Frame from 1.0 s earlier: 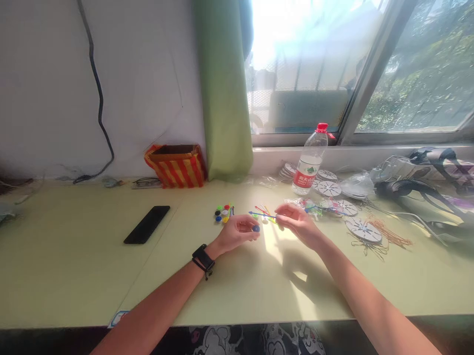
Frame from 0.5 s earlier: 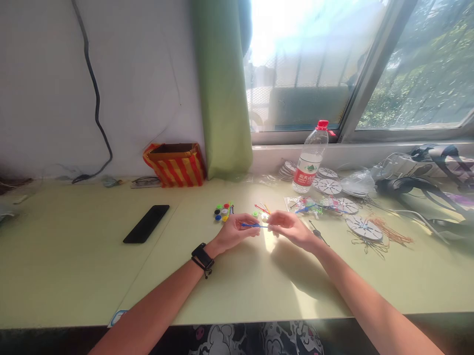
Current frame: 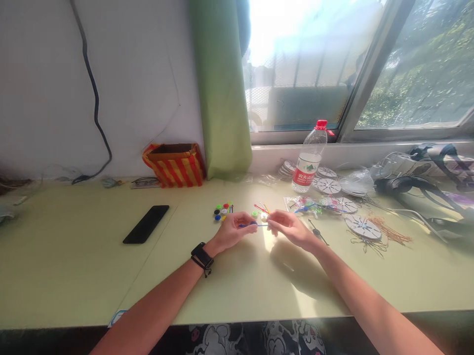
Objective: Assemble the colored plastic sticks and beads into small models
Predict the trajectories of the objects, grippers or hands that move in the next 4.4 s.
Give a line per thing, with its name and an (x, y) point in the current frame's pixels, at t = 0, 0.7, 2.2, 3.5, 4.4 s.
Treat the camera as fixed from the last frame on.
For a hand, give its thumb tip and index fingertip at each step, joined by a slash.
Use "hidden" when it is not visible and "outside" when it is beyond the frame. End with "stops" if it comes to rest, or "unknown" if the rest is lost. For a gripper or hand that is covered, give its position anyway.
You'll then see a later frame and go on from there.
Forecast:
blue plastic stick: (255, 225) (245, 216) (255, 225) (256, 223) (258, 223)
left hand: (259, 227)/(256, 225) (252, 216)/(249, 215) (259, 226)/(254, 224) (257, 224)/(255, 223) (257, 221)/(255, 220)
right hand: (269, 222)/(268, 225) (238, 317)/(219, 297) (343, 281)/(332, 269) (273, 216)/(271, 214) (265, 219)/(266, 222)

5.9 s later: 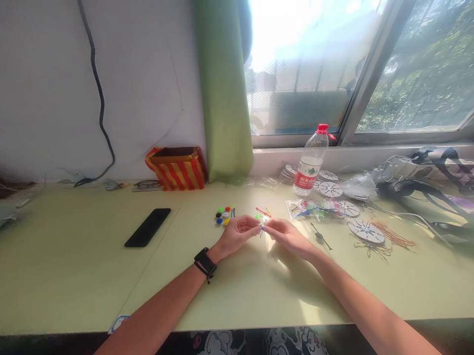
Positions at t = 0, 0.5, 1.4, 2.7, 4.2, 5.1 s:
blue bead: (263, 228) (266, 226) hidden (311, 231) stops
blue plastic stick: (262, 231) (268, 231) hidden (314, 233) stops
red bead: hidden hidden (248, 226) (257, 229) (260, 229) (263, 235)
red plastic stick: (264, 212) (264, 212) (264, 212) (263, 227) (262, 226) (263, 232)
left hand: (263, 231)/(261, 227) (262, 230)/(260, 225) (250, 227)/(254, 223) (264, 236)/(261, 229) (260, 229)/(260, 224) (263, 239)/(262, 238)
right hand: (264, 227)/(268, 236) (266, 227)/(275, 238) (298, 228)/(293, 225) (273, 226)/(272, 226) (273, 220)/(281, 243) (267, 229)/(272, 238)

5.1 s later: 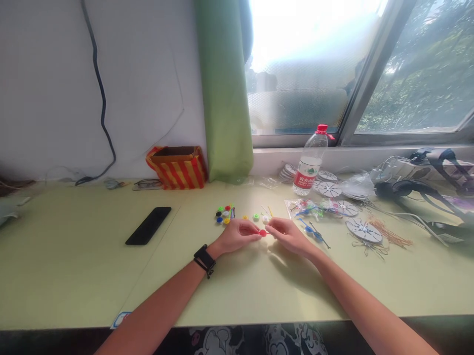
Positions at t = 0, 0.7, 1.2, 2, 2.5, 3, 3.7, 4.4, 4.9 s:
red bead: (263, 233) (274, 231) (287, 232) (310, 235) stops
red plastic stick: (263, 231) (269, 231) (289, 223) hidden hidden hidden hidden hidden hidden
green bead: (256, 218) (256, 218) (256, 218) (256, 218) (256, 218) (256, 218) (256, 218) (255, 220) (256, 231)
yellow bead: (246, 218) hidden hidden (256, 231) (260, 236) (259, 234) (261, 224) stops
left hand: (263, 238)/(261, 237) (251, 228)/(255, 222) (255, 232)/(259, 227) (258, 235)/(260, 233) (261, 235)/(258, 231) (260, 236)/(262, 228) (263, 243)/(267, 233) (255, 232)/(258, 224) (258, 235)/(258, 232)
right hand: (266, 228)/(271, 237) (276, 235)/(273, 235) (293, 227)/(285, 217) (278, 228)/(275, 232) (277, 224)/(271, 221) (276, 231)/(270, 229) (281, 220)/(274, 217) (274, 221)/(269, 219) (281, 219)/(280, 224)

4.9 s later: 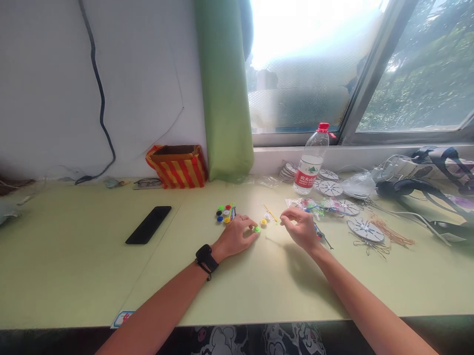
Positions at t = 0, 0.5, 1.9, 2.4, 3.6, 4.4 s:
green plastic stick: (278, 223) (274, 218) (257, 230) (254, 227) (261, 225) (259, 227)
left hand: (258, 233)/(259, 231) (261, 237)/(259, 233) (264, 235)/(266, 230) (263, 232)/(263, 229) (261, 226)/(260, 223) (259, 224)/(259, 223)
right hand: (282, 218)/(280, 223) (279, 214)/(279, 213) (271, 236)/(265, 235) (266, 231)/(263, 234) (265, 227)/(271, 237) (267, 231)/(279, 201)

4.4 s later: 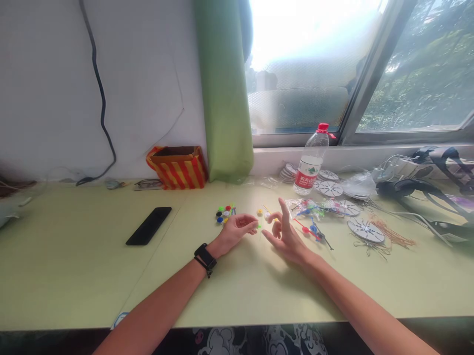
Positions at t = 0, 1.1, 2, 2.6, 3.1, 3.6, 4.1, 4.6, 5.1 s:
green bead: (259, 226) (264, 233) hidden hidden (305, 237) stops
green plastic stick: (259, 228) (267, 238) (286, 236) (295, 233) (309, 238) stops
white bead: (267, 215) (267, 215) (267, 215) (267, 215) (267, 215) (267, 215) (264, 218) (262, 227) (257, 232)
left hand: (260, 225)/(260, 224) (265, 232)/(262, 230) (261, 228)/(260, 231) (262, 232)/(260, 235) (261, 234)/(261, 237) (259, 233)/(266, 231) (260, 232)/(267, 226) (258, 233)/(264, 227) (256, 234)/(257, 233)
right hand: (268, 232)/(279, 201) (265, 237)/(276, 243) (290, 239)/(298, 246) (298, 232)/(301, 235) (274, 222)/(274, 226) (271, 222)/(270, 225) (267, 222)/(266, 222) (271, 219)/(271, 221) (266, 218)/(265, 219)

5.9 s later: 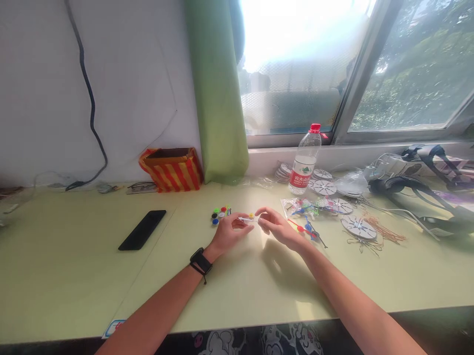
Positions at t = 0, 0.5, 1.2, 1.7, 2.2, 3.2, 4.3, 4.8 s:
white bead: (250, 224) (253, 227) (255, 222) (251, 223) (249, 222) (251, 225) (260, 233) hidden
white plastic stick: (248, 220) (253, 226) (255, 225) (251, 230) (249, 224) (251, 228) (260, 234) hidden
left hand: (254, 228)/(251, 220) (257, 232)/(258, 226) (255, 227)/(255, 227) (252, 222)/(252, 221) (250, 219)/(249, 220) (252, 223)/(252, 227) (239, 234)/(248, 240) (237, 235)/(250, 240)
right hand: (259, 219)/(257, 219) (256, 225)/(257, 225) (256, 219)/(257, 220) (260, 212)/(259, 206) (260, 214)/(269, 235) (253, 229)/(259, 236) (268, 240)/(262, 236) (276, 233)/(269, 231)

